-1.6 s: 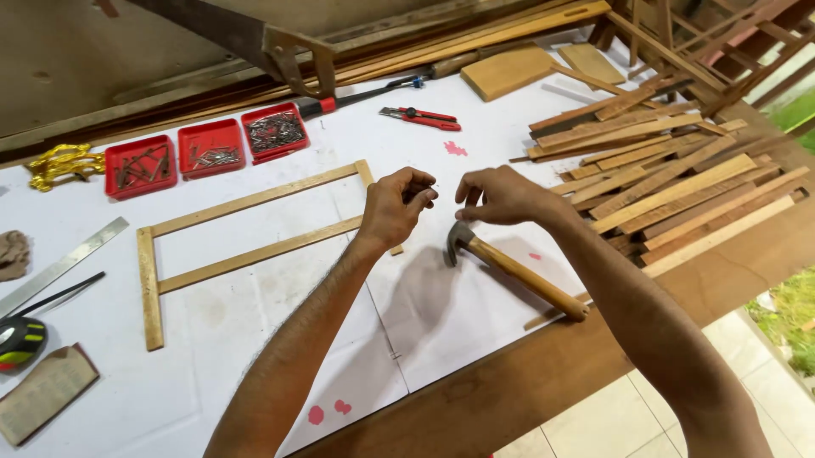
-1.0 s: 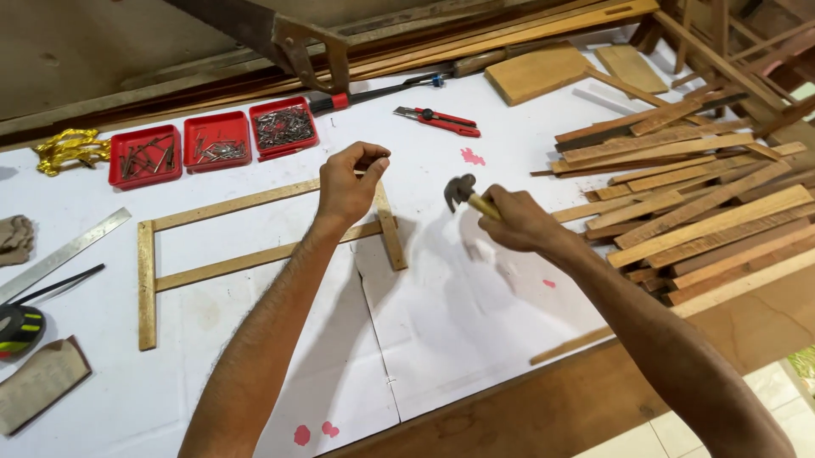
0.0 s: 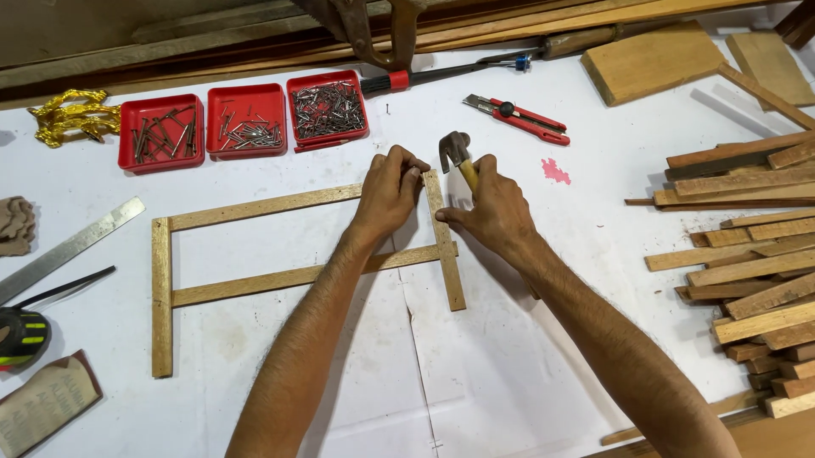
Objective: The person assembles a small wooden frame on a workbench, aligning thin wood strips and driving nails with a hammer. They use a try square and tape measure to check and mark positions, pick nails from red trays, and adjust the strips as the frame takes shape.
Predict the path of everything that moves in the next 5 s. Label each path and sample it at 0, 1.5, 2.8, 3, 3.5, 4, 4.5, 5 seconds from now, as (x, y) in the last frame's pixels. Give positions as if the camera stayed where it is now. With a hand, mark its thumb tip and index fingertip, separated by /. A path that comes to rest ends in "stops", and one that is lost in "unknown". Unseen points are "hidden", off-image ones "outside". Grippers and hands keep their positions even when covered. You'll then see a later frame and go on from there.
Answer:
claw hammer with wooden handle: (486, 206) (491, 220) (492, 225) (489, 227) (496, 214) (493, 220) (489, 222) (495, 226)
left hand: (416, 168)/(419, 168) (434, 176)/(428, 177) (431, 180)/(425, 176) (435, 192)/(427, 178) (440, 201)/(423, 165) stops
right hand: (438, 218)/(474, 179) (454, 205)/(473, 186) (445, 215)/(472, 191) (442, 229)/(475, 190) (466, 189)/(474, 168) (460, 191)/(460, 175) (458, 193)/(459, 188) (471, 199)/(472, 185)

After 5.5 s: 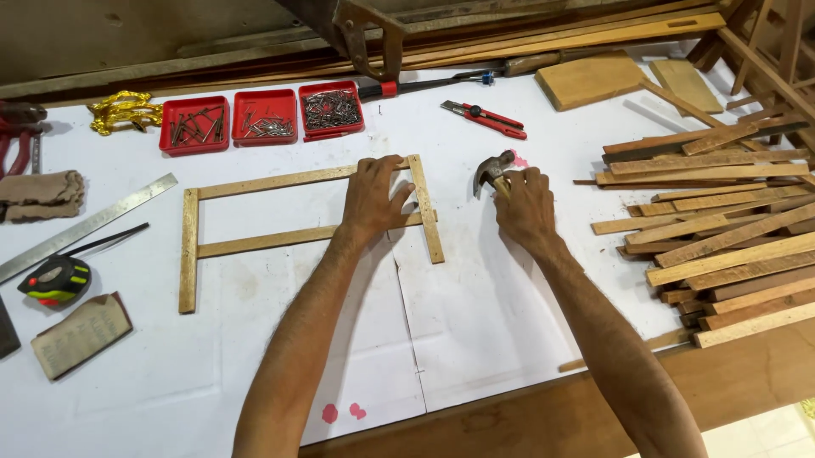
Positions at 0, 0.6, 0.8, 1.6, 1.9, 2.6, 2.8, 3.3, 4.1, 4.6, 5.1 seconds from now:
three-sided wooden frame: (303, 177) (303, 177) (305, 181) (306, 179) (303, 181) (324, 189) (322, 186) (317, 186) (302, 178) (313, 178) (312, 181)
thin wooden strip: (313, 234) (318, 235) (316, 239) (315, 237) (314, 239) (334, 244) (334, 242) (328, 243) (314, 232) (322, 234) (323, 237)
left hand: (411, 191)/(400, 161) (408, 229)/(398, 221) (409, 229)/(399, 221) (406, 226)/(398, 219) (402, 234)/(388, 211) (233, 279)/(200, 276) (225, 273)/(203, 273) (224, 273)/(204, 274) (374, 230)/(362, 206) (406, 227)/(403, 216) (407, 229)/(404, 220)
right hand: (499, 197)/(508, 179) (424, 223)/(442, 206) (425, 221)/(441, 213) (424, 222)/(440, 216) (426, 213)/(447, 194) (302, 257)/(289, 243) (296, 256)/(288, 246) (287, 254)/(282, 246) (426, 228)/(443, 202) (434, 246)/(446, 218) (432, 248)/(445, 224)

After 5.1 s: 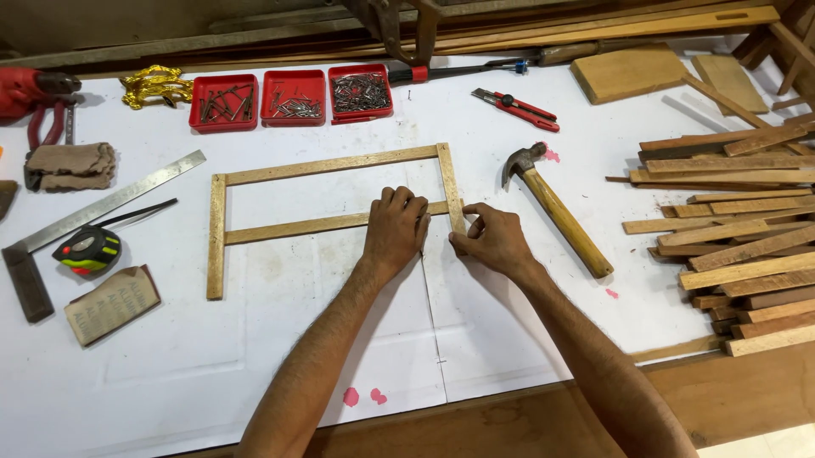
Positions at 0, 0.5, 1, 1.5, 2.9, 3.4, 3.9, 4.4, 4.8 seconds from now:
metal try square: (104, 205) (104, 205) (104, 205) (105, 217) (321, 204) (316, 201) (314, 199) (315, 193) (319, 192)
left hand: (427, 217)/(424, 208) (284, 226)/(264, 201) (24, 263)/outside (54, 253)/(10, 260) (216, 210)/(208, 204) (220, 212)/(212, 202) (254, 224)/(219, 207) (251, 219)/(218, 206) (250, 217)/(218, 206)
right hand: (452, 238)/(467, 213) (334, 224)/(339, 186) (116, 236)/(114, 219) (133, 213)/(121, 194) (285, 214)/(276, 195) (271, 213)/(274, 196) (263, 212)/(268, 181) (268, 208)/(278, 175) (270, 208)/(279, 175)

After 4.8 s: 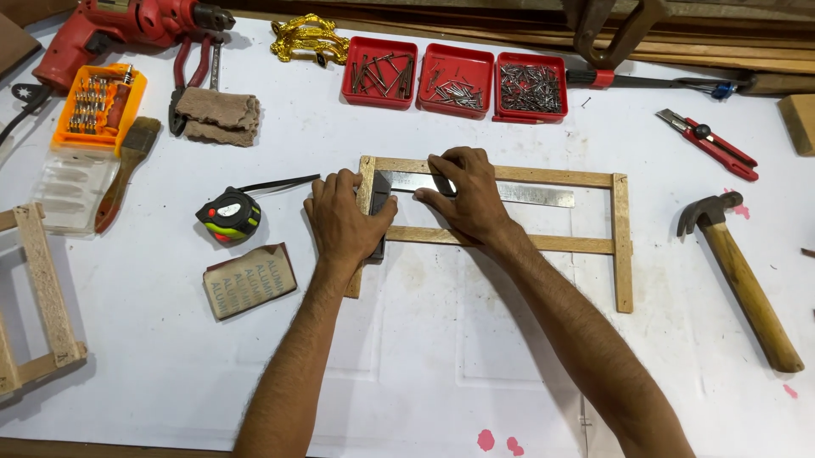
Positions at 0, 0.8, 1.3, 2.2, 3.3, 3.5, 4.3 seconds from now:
three-sided wooden frame: (493, 172) (493, 176) (493, 174) (485, 174) (505, 166) (506, 166) (508, 178)
thin wooden strip: (494, 239) (494, 239) (494, 239) (494, 239) (504, 235) (507, 235) (510, 250)
left hand: (392, 204)/(361, 185) (393, 205)/(361, 185) (394, 208)/(362, 188) (486, 205)/(470, 183) (596, 250)/(598, 235) (596, 250)/(598, 236) (585, 257)/(595, 233)
right hand: (417, 198)/(431, 163) (419, 200)/(431, 164) (419, 206)/(431, 164) (580, 211)/(592, 188) (604, 270)/(623, 233) (604, 270)/(623, 233) (620, 261)/(642, 227)

